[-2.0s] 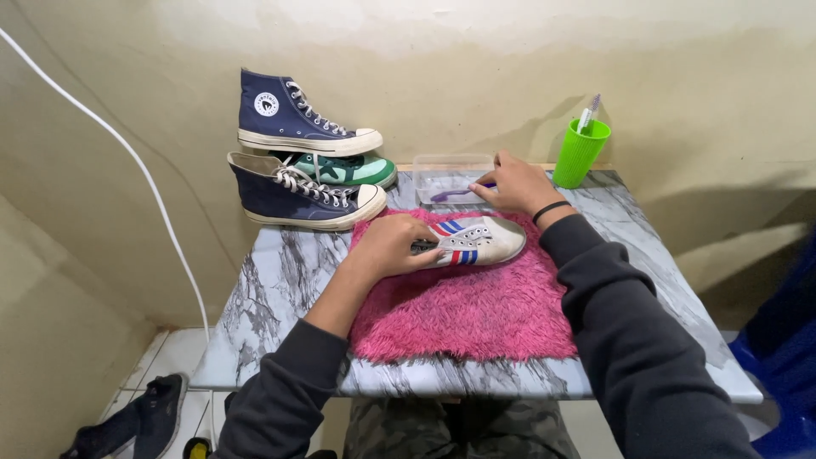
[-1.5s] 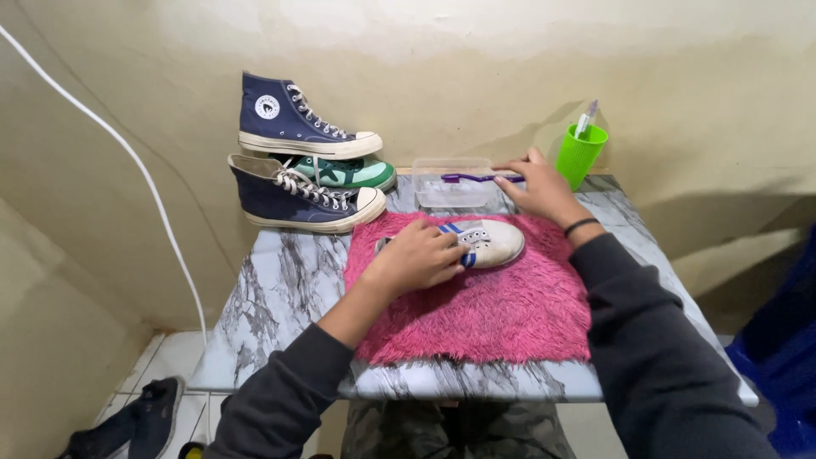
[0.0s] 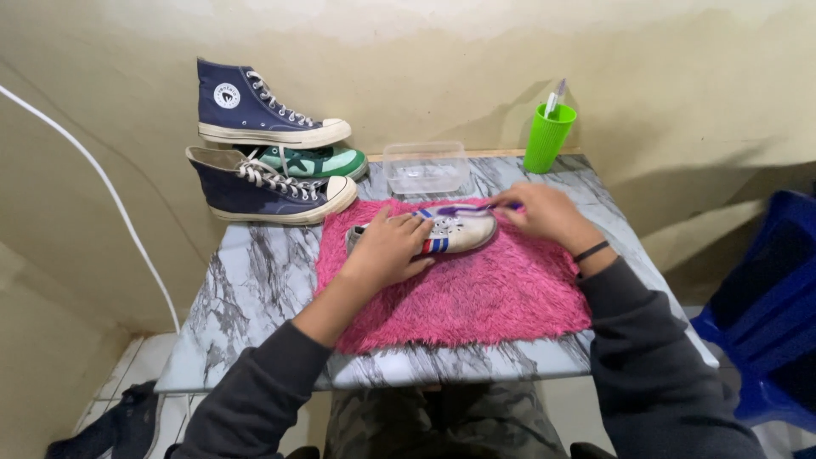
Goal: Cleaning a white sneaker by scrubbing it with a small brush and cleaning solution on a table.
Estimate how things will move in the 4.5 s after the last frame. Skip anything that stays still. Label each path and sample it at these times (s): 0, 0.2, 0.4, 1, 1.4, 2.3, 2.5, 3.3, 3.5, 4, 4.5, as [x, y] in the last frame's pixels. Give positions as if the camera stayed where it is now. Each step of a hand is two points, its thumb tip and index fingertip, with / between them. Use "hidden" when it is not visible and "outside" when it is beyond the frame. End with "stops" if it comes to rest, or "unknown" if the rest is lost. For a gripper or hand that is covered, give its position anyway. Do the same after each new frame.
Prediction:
purple toothbrush: [478, 208] [478, 204] [477, 209] [493, 216] [504, 201] [491, 205] [518, 207] [501, 224] [516, 225] [499, 225] [483, 228]
left hand: [432, 261]/[434, 221] [422, 268]/[426, 229] [413, 264]/[417, 232] stops
right hand: [496, 215]/[489, 208] [493, 214]/[487, 206] [493, 215]/[487, 206] [515, 214]/[505, 208] [521, 206]/[513, 201] [509, 210]/[501, 204] [535, 208]/[526, 202] [522, 228]/[512, 223] [533, 227]/[521, 221] [517, 227]/[505, 222] [500, 229]/[490, 224]

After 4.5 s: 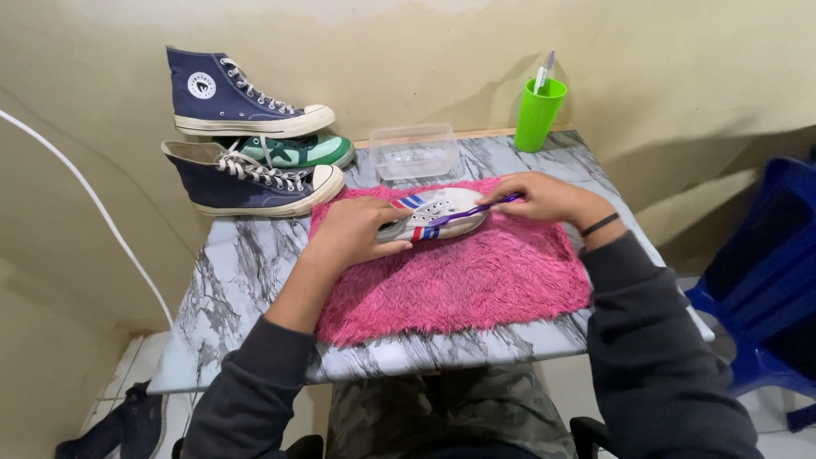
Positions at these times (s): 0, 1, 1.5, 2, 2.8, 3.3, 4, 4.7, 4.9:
purple toothbrush: [473, 210] [484, 210] [466, 228] [453, 219] [496, 208] [494, 191] [508, 202] [502, 196] [496, 198]
left hand: [405, 248]/[409, 216] [405, 247]/[409, 215] [409, 241]/[408, 215] [405, 232]/[406, 211] [402, 241]/[407, 213] stops
right hand: [490, 211]/[480, 206] [498, 208]/[490, 201] [482, 219]/[479, 212] [474, 217]/[475, 211] [507, 208]/[505, 202] [508, 194]/[501, 192] [526, 199]/[517, 200] [513, 195]/[510, 193] [510, 198]/[504, 195]

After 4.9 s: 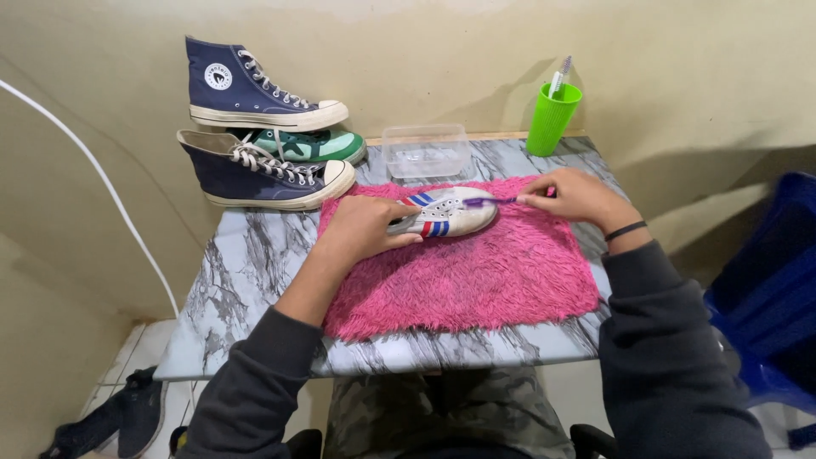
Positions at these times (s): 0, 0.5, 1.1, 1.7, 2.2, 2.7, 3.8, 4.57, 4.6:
purple toothbrush: [506, 200] [480, 204] [487, 195] [477, 206] [465, 207] [459, 201] [458, 194] [451, 199] [448, 200]
left hand: [412, 240]/[419, 212] [413, 242]/[412, 213] [412, 240]/[407, 217] [415, 241]/[414, 216] [415, 241]/[416, 221] [413, 240]/[410, 224] [415, 240]/[416, 221] [411, 234]/[407, 222] [409, 235]/[405, 223]
right hand: [520, 200]/[514, 197] [494, 202]/[491, 199] [504, 195]/[498, 192] [495, 206]/[486, 201] [484, 212]/[476, 204] [477, 208]/[472, 199] [469, 202]/[466, 195] [463, 208]/[458, 199] [461, 210]/[456, 202]

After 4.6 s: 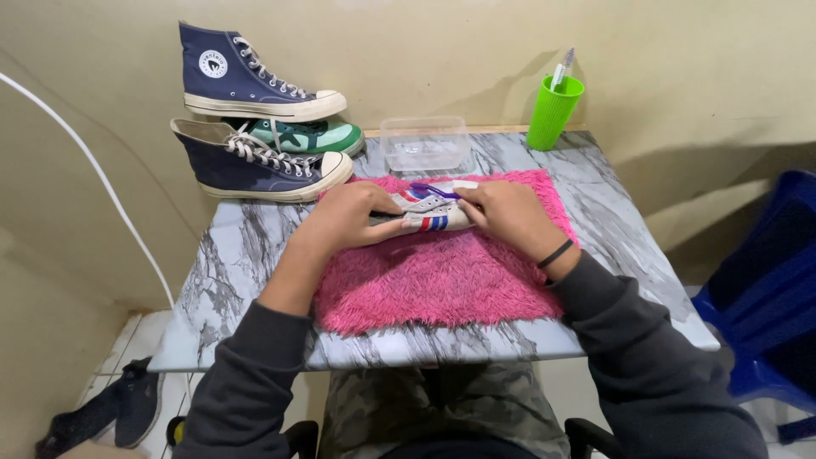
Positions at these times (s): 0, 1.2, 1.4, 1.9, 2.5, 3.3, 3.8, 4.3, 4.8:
purple toothbrush: [447, 194] [457, 197] [455, 199] [459, 193] [482, 193] [495, 208] [499, 201] [487, 211] [494, 202]
left hand: [408, 229]/[403, 217] [411, 234]/[415, 214] [410, 234]/[415, 214] [410, 234]/[415, 214] [415, 229]/[415, 211] [427, 229]/[428, 200] stops
right hand: [461, 204]/[455, 196] [471, 206]/[465, 197] [474, 206]/[466, 198] [474, 204]/[469, 195] [497, 197]/[488, 189] [508, 208]/[501, 201] [513, 201]/[507, 192] [502, 210]/[492, 209] [505, 201]/[500, 198]

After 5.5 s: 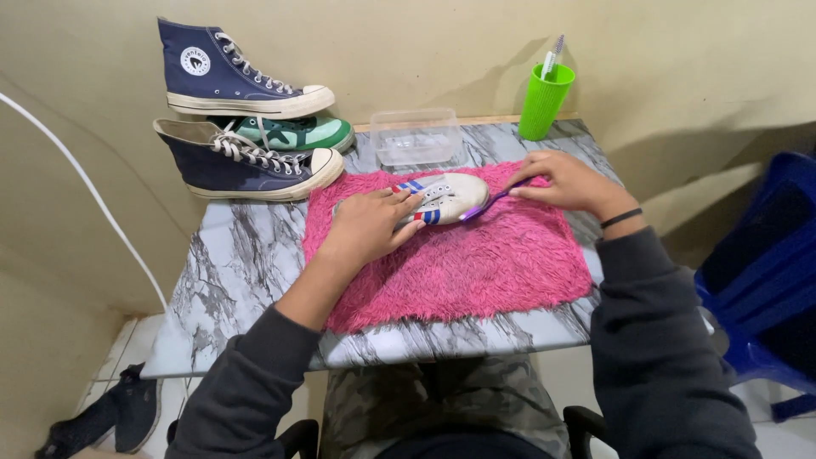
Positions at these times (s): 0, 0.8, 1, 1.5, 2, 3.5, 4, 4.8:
purple toothbrush: [495, 198] [496, 187] [502, 185] [506, 179] [505, 188] [499, 171] [519, 184] [504, 194]
left hand: [420, 225]/[421, 198] [428, 227]/[422, 196] [431, 225]/[425, 193] [408, 212]/[408, 199] [417, 228]/[422, 205] [410, 219]/[411, 204] stops
right hand: [514, 195]/[506, 185] [510, 186]/[505, 184] [517, 184]/[513, 181] [520, 179]/[516, 176] [518, 188]/[513, 185] [513, 172]/[515, 169] [534, 183]/[528, 179] [514, 196]/[507, 185]

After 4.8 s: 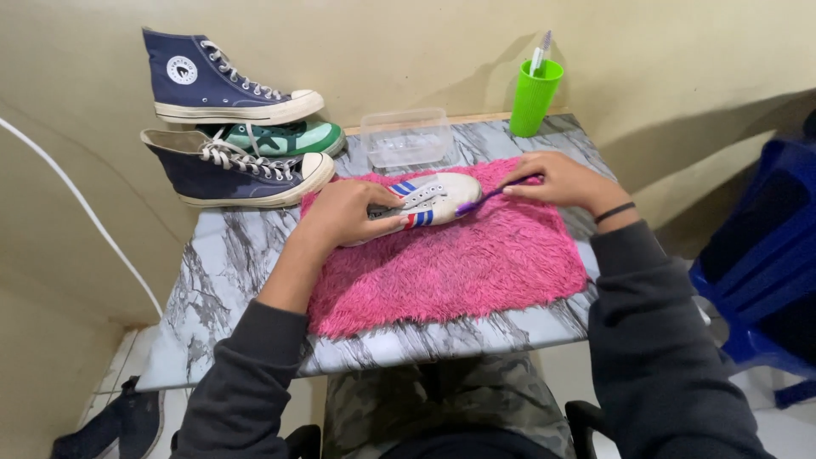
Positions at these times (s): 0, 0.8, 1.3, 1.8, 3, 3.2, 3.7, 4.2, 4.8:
purple toothbrush: [495, 193] [506, 194] [462, 185] [445, 187] [441, 190] [450, 182] [455, 181] [451, 184] [449, 186]
right hand: [505, 195]/[498, 183] [522, 193]/[514, 186] [485, 191]/[468, 181] [471, 194]/[458, 183] [467, 195]/[454, 186] [470, 192]/[460, 180] [473, 189]/[463, 176] [473, 191]/[460, 180] [470, 194]/[460, 183]

